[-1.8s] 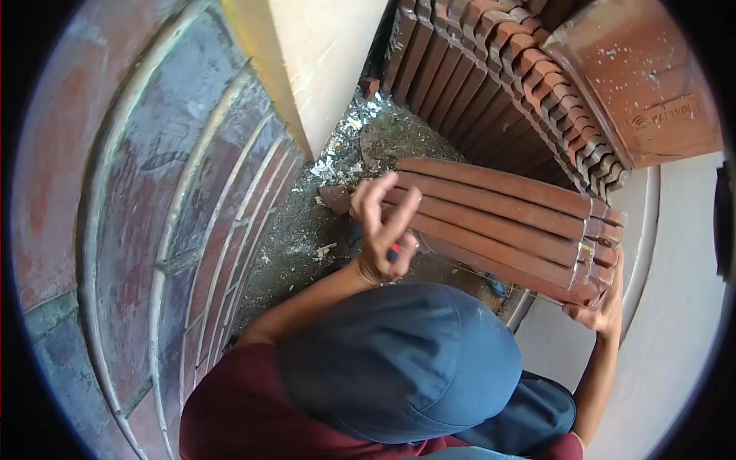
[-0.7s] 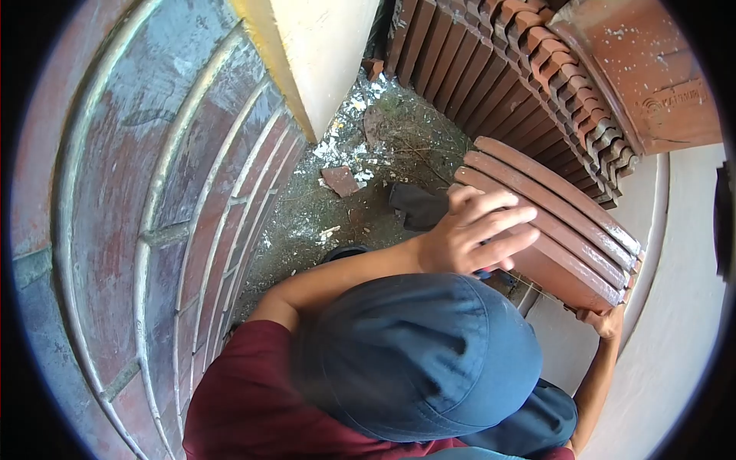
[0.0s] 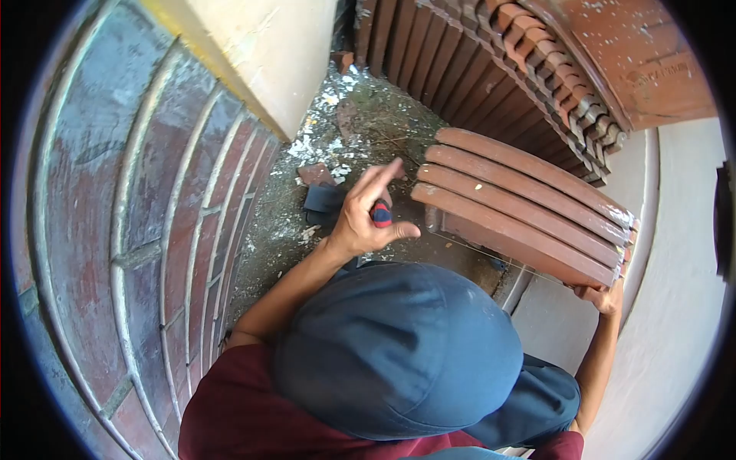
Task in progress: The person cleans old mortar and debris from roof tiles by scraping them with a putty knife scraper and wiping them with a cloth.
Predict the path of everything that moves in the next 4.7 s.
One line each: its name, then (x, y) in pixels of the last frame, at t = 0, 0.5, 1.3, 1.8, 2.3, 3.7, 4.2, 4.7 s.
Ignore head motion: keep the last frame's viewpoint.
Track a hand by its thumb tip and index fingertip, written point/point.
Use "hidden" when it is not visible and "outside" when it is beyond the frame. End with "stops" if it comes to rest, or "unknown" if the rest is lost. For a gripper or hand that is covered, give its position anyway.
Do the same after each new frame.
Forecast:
bundle of roof tiles with yellow strap: (523, 207) (523, 214) (535, 188) (532, 192) (520, 204) (592, 195) (595, 208) (533, 194)
red-and-blue handled scraper wrapped in dark cloth: (339, 207) (391, 203) (404, 141) (402, 142) (406, 143) (539, 185) (634, 184) (324, 211)
left hand: (418, 236)/(397, 158) (409, 197)/(443, 144) (454, 179)/(433, 82) (453, 192)/(442, 104) (465, 187)/(456, 103) (522, 196)/(590, 67) (633, 251)/(672, 123) (335, 162)/(350, 157)
right hand: (580, 294)/(591, 255) (577, 296)/(600, 231) (584, 282)/(606, 222) (581, 275)/(608, 219) (583, 280)/(601, 233) (581, 291)/(637, 155) (585, 246)/(646, 180) (594, 241)/(627, 190)

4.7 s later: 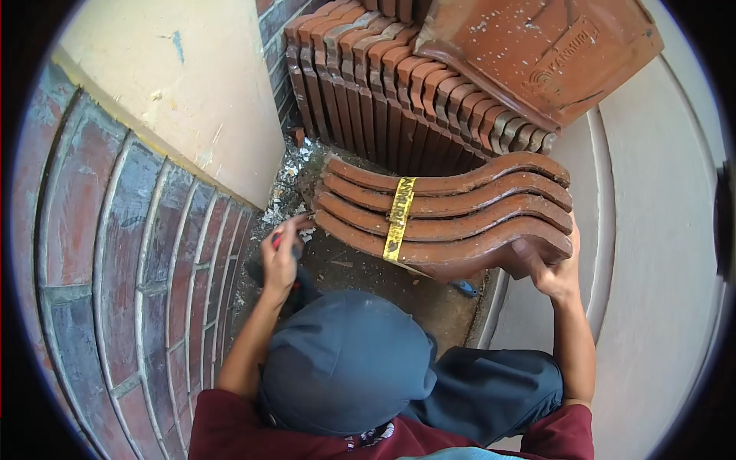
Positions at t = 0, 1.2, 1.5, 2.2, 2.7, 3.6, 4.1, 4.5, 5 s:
bundle of roof tiles with yellow strap: (443, 219) (425, 207) (403, 185) (401, 185) (403, 172) (401, 181) (390, 222) (381, 249) (377, 249)
left hand: (289, 223)/(304, 218) (295, 118)/(325, 127) (285, 95)/(314, 105) (276, 108)/(297, 118) (268, 111)/(294, 111) (284, 148)/(275, 133) (279, 158)/(285, 145) (278, 162)/(290, 154) (285, 160)/(298, 151)
right hand: (515, 244)/(541, 187) (531, 245)/(528, 228) (501, 228)/(498, 210) (479, 210)/(476, 190) (476, 192)/(490, 163) (468, 205)/(469, 186) (453, 252)/(454, 234) (454, 284)/(449, 249) (450, 282)/(445, 258)

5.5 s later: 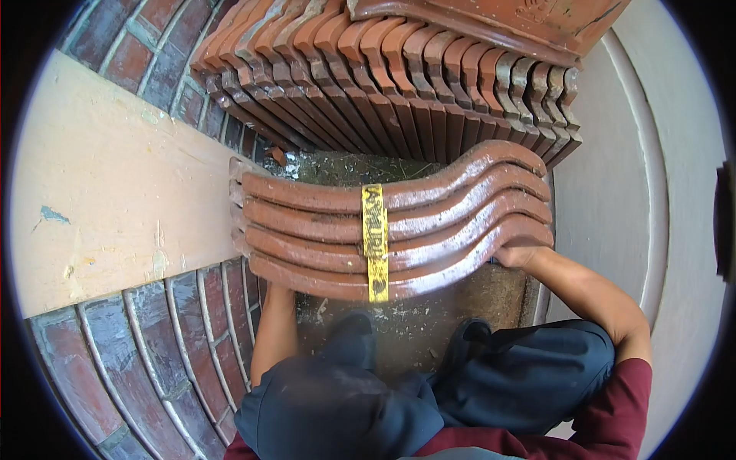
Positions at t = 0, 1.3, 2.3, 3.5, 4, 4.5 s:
bundle of roof tiles with yellow strap: (391, 230) (406, 202) (380, 172) (380, 162) (391, 171) (387, 176)
red-and-blue handled scraper wrapped in dark cloth: hidden (274, 212) hidden hidden (297, 253) (279, 305)
left hand: (257, 201)/(272, 180) (252, 221)/(277, 167) (254, 167)/(258, 154) (278, 172)/(254, 160) (239, 266)/(277, 254) (246, 357)/(238, 318)
right hand: (476, 248)/(467, 227) (501, 240)/(494, 223) (478, 201)/(471, 181) (467, 209)/(469, 172) (486, 202)/(524, 114) (485, 214)/(528, 115)

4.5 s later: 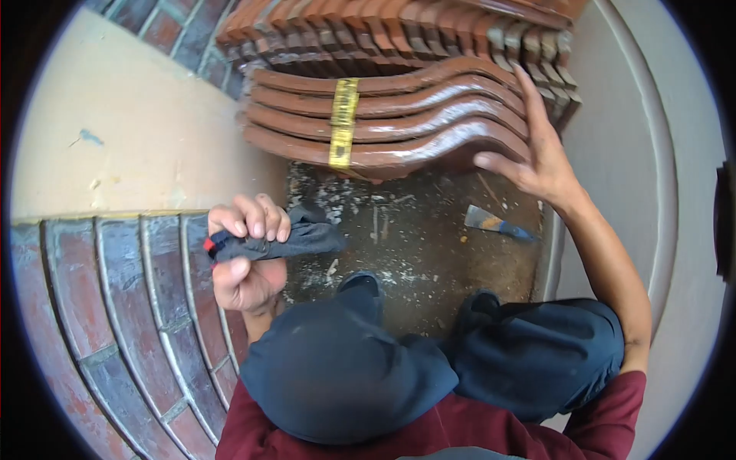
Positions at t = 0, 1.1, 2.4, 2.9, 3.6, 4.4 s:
bundle of roof tiles with yellow strap: (385, 121) (376, 118) (381, 147) (400, 181) (452, 201) (469, 191)
red-and-blue handled scraper wrapped in dark cloth: (282, 239) (554, 222) stops
left hand: (239, 266)/(238, 231) (217, 129)/(250, 96) unknown
right hand: (479, 157)/(514, 65) (538, 186)/(544, 97) (463, 175)/(451, 160) (480, 194)/(470, 177) (562, 265)/(552, 215) (540, 248)/(569, 168)

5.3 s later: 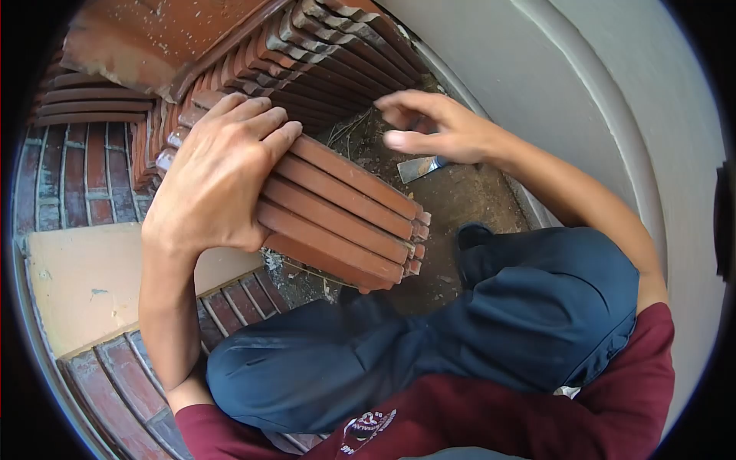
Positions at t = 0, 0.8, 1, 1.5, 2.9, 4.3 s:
bundle of roof tiles with yellow strap: (328, 207) (340, 195) (339, 190) (326, 201) (338, 188) (248, 182)
left hand: (253, 211)/(292, 127) (270, 189)/(286, 124) (275, 187)/(279, 124) (246, 208)/(272, 122) (241, 236)/(279, 138) (219, 210)/(208, 204)
right hand: (388, 164)/(377, 112) (437, 283)/(403, 208) (413, 265)/(386, 206) (394, 257)/(376, 206) (419, 213)/(402, 150) (206, 194)/(217, 139)

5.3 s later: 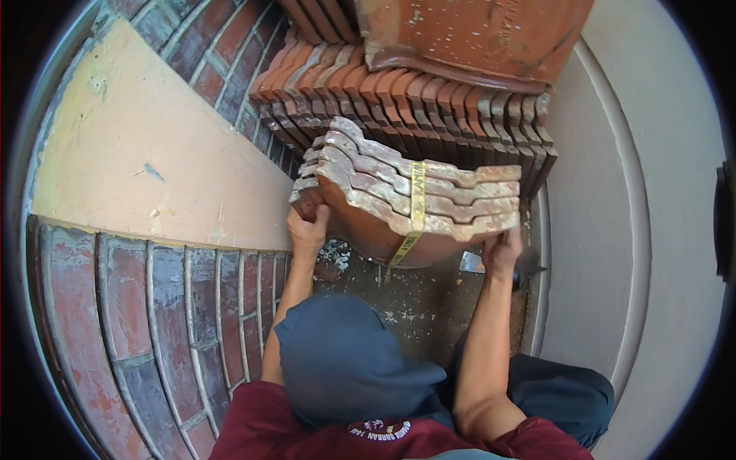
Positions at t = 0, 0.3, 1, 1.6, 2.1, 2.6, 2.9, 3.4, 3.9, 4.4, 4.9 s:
bundle of roof tiles with yellow strap: (408, 201) (400, 195) (401, 191) (405, 182) (407, 203) (390, 189) (386, 182) (382, 177) (380, 173) (388, 177) (400, 174)
left hand: (325, 201)/(316, 195) (324, 205)/(315, 203) (325, 214)/(320, 216) (335, 197)/(322, 182) (319, 209)/(319, 204) (300, 203)/(296, 204) (338, 231)/(293, 224) (365, 223)/(330, 200) (365, 222)/(328, 202) (391, 205)/(362, 165) (381, 201)/(364, 164)
right hand: (516, 216)/(500, 190) (519, 209)/(498, 187) (525, 175)/(497, 145) (529, 193)/(510, 168) (503, 212)/(491, 192) (473, 201)/(464, 185) (466, 205)/(467, 186) (388, 227)/(448, 200) (392, 224)/(454, 200) (451, 169)/(450, 152) (452, 172)/(453, 154)

